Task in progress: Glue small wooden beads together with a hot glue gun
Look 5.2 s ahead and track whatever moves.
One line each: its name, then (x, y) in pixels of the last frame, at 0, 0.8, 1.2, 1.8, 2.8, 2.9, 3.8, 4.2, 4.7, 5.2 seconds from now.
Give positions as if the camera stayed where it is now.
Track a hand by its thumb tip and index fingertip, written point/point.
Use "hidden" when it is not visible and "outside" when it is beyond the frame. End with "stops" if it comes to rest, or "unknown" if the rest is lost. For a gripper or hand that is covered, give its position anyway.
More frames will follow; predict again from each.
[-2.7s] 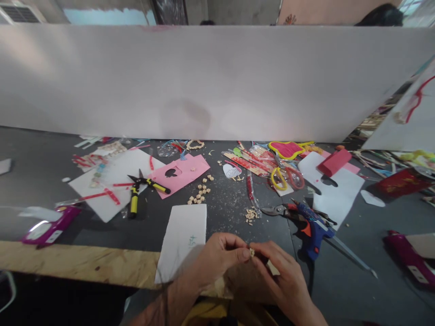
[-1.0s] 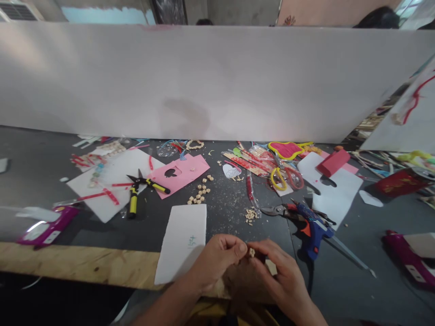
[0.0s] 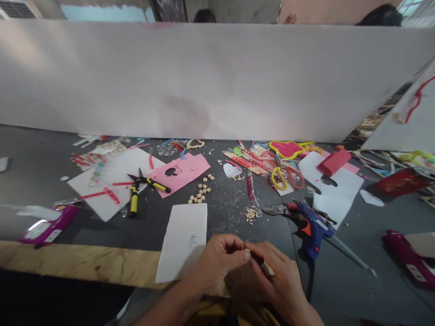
white card with green writing: (184, 242) (184, 242) (184, 242) (184, 242) (184, 242) (184, 242) (187, 240) (180, 238) (178, 223) (178, 224)
left hand: (252, 253)/(248, 257) (251, 254)/(249, 253) (251, 251)/(248, 254) (252, 251)/(248, 254) (249, 249)/(248, 253) (248, 251)/(249, 249) (195, 222)/(192, 209) (197, 233)/(202, 213) (204, 239)/(221, 230) (246, 250)/(250, 248)

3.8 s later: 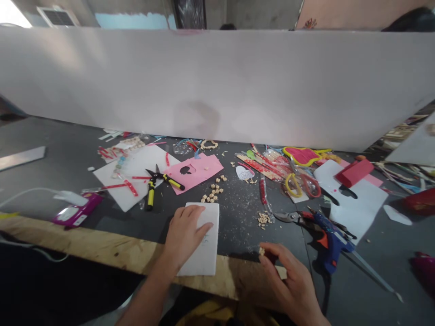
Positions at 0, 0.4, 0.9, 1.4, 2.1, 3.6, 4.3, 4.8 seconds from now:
white card with green writing: (199, 238) (192, 236) (192, 221) stops
left hand: (208, 221)/(205, 209) (209, 233)/(215, 213) (217, 239)/(233, 232) (261, 256)/(264, 254) (267, 254)/(264, 260) (245, 241)/(251, 239) (262, 231)/(261, 241) (267, 254)/(270, 251)
right hand: (265, 258)/(260, 248) (266, 260)/(261, 250) (266, 259)/(261, 249) (266, 256)/(260, 248) (265, 259)/(260, 251) (263, 250)/(260, 240) (300, 258)/(293, 247) (298, 261)/(290, 248)

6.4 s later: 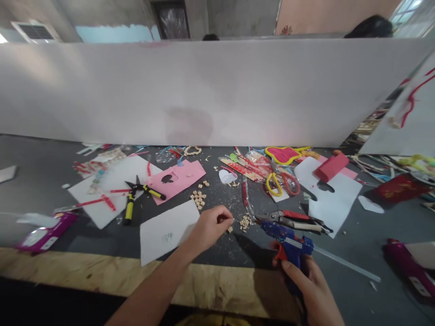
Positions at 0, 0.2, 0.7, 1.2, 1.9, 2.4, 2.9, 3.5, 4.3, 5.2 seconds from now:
glued cluster of wooden beads: (230, 229) (230, 229) (230, 229) (230, 229) (230, 229) (230, 229) (230, 229) (230, 229) (238, 238) (243, 244)
blue hot glue gun: (289, 244) (275, 245) (268, 248) (267, 248) (269, 249) (293, 232) (294, 224) stops
small wooden bead: (233, 219) (235, 224) (230, 229) (229, 231) (230, 232) (223, 227) (215, 231) (214, 232) (228, 241) (235, 247)
left hand: (231, 219)/(232, 220) (232, 226)/(235, 223) (229, 227)/(231, 225) (231, 230)/(229, 226) (232, 230)/(230, 228) (224, 229)/(224, 227) (215, 231)/(215, 231) (213, 233)/(214, 232) (226, 242)/(229, 241) (232, 248)/(237, 247)
right hand: (282, 256)/(279, 247) (271, 257)/(265, 254) (266, 261)/(261, 261) (267, 261)/(262, 261) (269, 262)/(264, 260) (296, 239)/(290, 241) (296, 223)/(302, 240) (239, 237)/(236, 230) (239, 240)/(236, 233) (239, 246)/(240, 239)

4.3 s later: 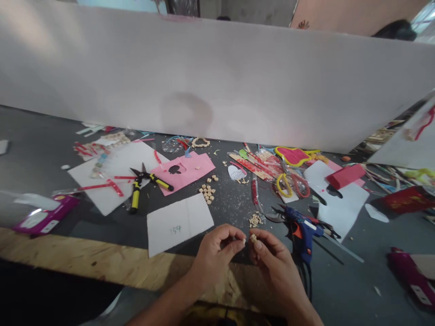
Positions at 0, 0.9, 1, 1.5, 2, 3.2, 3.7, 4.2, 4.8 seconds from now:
glued cluster of wooden beads: (253, 238) (258, 244) (258, 245) (257, 245) (258, 248) stops
small wooden bead: (244, 240) (251, 248) stops
left hand: (242, 241)/(245, 241) (249, 248)/(252, 247) stops
right hand: (255, 241)/(250, 232) (255, 246)/(254, 239) (256, 248)/(254, 239) (258, 248)/(257, 238) (258, 250)/(257, 244) (258, 251)/(253, 242) (259, 250)/(251, 239) (259, 252)/(251, 240) (257, 252)/(255, 250)

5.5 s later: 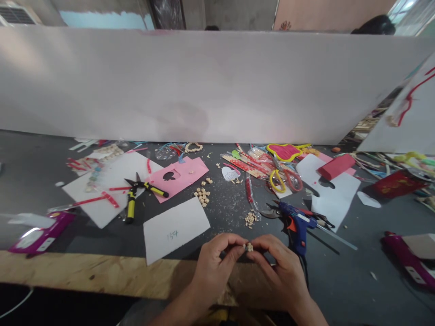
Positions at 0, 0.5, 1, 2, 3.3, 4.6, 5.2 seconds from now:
left hand: (241, 244)/(247, 245) (239, 247)/(247, 249) (240, 248)/(249, 252) (239, 247)/(243, 254) (239, 225)/(244, 223) (240, 219)/(241, 222) (231, 223)/(238, 224)
right hand: (253, 250)/(250, 250) (252, 252)/(248, 251) (253, 255)/(247, 252) (251, 254)/(245, 250) (256, 244)/(254, 235) (266, 246)/(258, 238) (297, 245)/(293, 239)

